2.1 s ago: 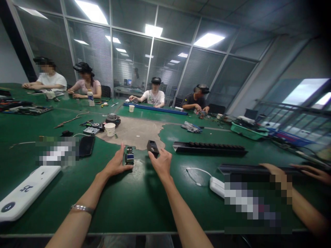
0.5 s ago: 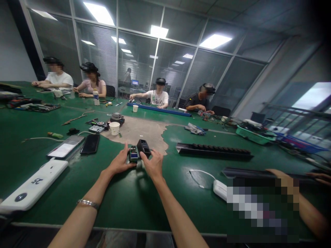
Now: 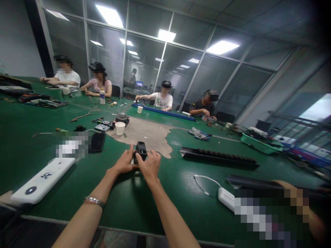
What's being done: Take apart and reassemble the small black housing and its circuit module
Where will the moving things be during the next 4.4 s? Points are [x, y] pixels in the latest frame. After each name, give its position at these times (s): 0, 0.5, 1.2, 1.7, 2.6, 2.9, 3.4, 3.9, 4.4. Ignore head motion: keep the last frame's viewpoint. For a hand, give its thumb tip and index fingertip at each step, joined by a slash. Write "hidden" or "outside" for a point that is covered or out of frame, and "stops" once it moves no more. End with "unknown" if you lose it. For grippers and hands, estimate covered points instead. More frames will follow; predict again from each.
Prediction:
small black housing: [141, 151] [139, 153] [139, 154] [150, 146] [163, 159] [163, 160] [164, 160] [158, 156] [144, 151]
left hand: [139, 166]/[133, 142] [136, 166]/[132, 142] [134, 164]/[138, 149] stops
right hand: [139, 154]/[145, 155] [136, 157]/[143, 157] [136, 159]/[143, 159] [147, 150]/[153, 150] [161, 164]/[166, 165] [161, 166]/[170, 162] [161, 165]/[166, 165] [158, 159]/[160, 158] [143, 152]/[145, 155]

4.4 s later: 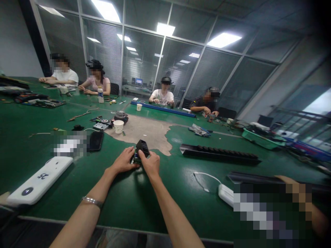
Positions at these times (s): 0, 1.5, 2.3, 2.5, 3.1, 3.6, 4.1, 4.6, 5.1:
small black housing: [142, 149] [138, 152] [162, 154] [162, 158] [163, 158] [156, 151] [142, 149] [139, 152] [139, 152]
right hand: [141, 151]/[143, 153] [134, 158]/[141, 157] [160, 158]/[164, 158] [161, 162]/[165, 163] [161, 163]/[166, 163] [156, 155]/[158, 155] [140, 151]/[145, 153] [136, 156]/[143, 156] [135, 156]/[143, 156]

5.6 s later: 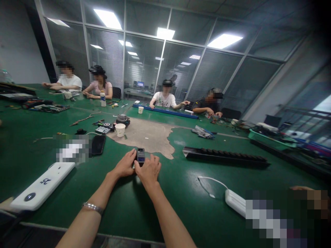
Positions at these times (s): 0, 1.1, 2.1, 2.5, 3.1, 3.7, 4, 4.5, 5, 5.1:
small black housing: [141, 156] [168, 159] [166, 162] [160, 157] [143, 152] [140, 156] [140, 157] [140, 156] [167, 154] [168, 158]
right hand: [137, 161]/[144, 161] [168, 163]/[172, 165] [164, 168]/[169, 168] [158, 160]/[163, 160] [140, 155]/[146, 156] [136, 162]/[144, 162] [136, 162]/[145, 161] [138, 159]/[145, 159] [165, 157]/[169, 158] [167, 161]/[170, 163]

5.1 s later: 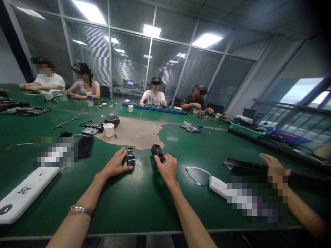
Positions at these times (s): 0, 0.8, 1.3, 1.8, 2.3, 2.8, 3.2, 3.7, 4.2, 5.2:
small black housing: [158, 153] [157, 157] [156, 158] [135, 151] [130, 153] [130, 154] [131, 153] [138, 144] [155, 157] [156, 157]
right hand: [157, 156]/[160, 157] [154, 163]/[162, 160] [154, 162]/[159, 162] [134, 152]/[139, 154] [127, 157]/[135, 157] [127, 158]/[136, 157] [126, 158]/[136, 158] [137, 145]/[143, 147] [153, 160]/[158, 162] [155, 161]/[160, 162]

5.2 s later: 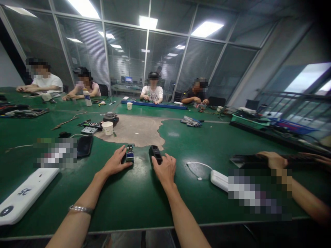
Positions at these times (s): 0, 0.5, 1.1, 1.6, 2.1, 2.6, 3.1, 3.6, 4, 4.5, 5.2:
small black housing: [156, 154] [133, 148] [127, 152] [129, 152] [138, 143] [154, 155] [155, 154] [143, 148] [131, 148] [128, 152] [129, 151]
right hand: [154, 158]/[159, 159] [133, 148]/[138, 151] [124, 156]/[134, 155] [125, 158]/[134, 156] [137, 146]/[143, 146] [152, 159]/[158, 159] [153, 159]/[160, 159] [143, 151]/[148, 152] [128, 149]/[136, 151] [124, 158]/[134, 157] [125, 156]/[133, 156]

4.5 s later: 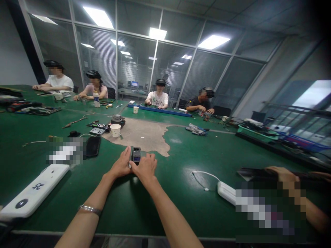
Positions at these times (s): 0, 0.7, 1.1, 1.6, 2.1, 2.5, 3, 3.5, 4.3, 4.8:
small black housing: [136, 155] [136, 155] [148, 146] [163, 161] [164, 161] [164, 161] [143, 151] [136, 154] stops
right hand: [132, 161]/[141, 161] [133, 159]/[140, 160] [146, 149]/[151, 150] [162, 163]/[167, 166] [161, 166]/[169, 166] [163, 165]/[167, 166] [142, 153]/[147, 156] [133, 157]/[142, 158] stops

